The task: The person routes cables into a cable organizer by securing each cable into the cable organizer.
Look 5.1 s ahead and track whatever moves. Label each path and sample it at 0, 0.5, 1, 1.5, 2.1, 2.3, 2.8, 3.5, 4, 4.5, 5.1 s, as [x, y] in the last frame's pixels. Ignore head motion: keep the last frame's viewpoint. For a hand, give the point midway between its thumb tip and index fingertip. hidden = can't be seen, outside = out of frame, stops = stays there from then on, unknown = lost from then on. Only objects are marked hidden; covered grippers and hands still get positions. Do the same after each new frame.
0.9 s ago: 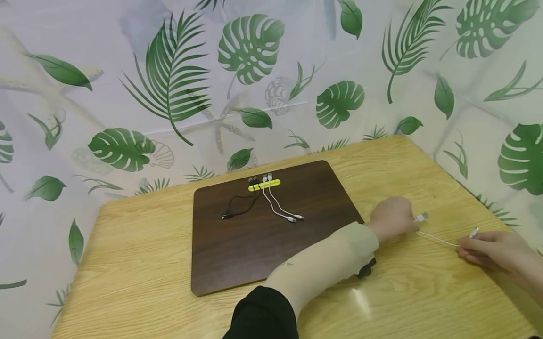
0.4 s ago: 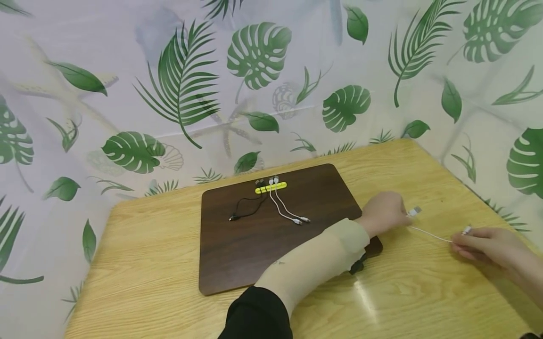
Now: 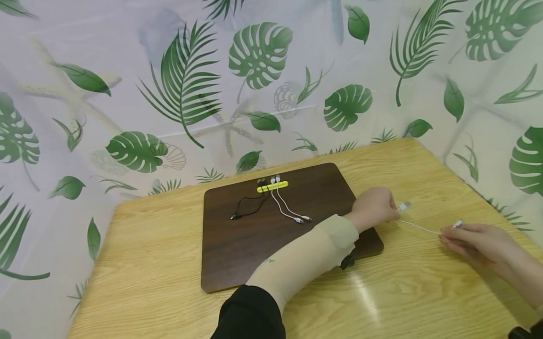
white USB cable: [420, 227] [410, 223] [400, 219] [387, 218] [372, 214] [368, 213] [359, 210] [342, 202] [331, 198] [320, 193] [308, 188]
left hand: [388, 212] [377, 212] [375, 207] [364, 206] [351, 202] [347, 201] [338, 198] [323, 192] [313, 187] [304, 183] [295, 177]

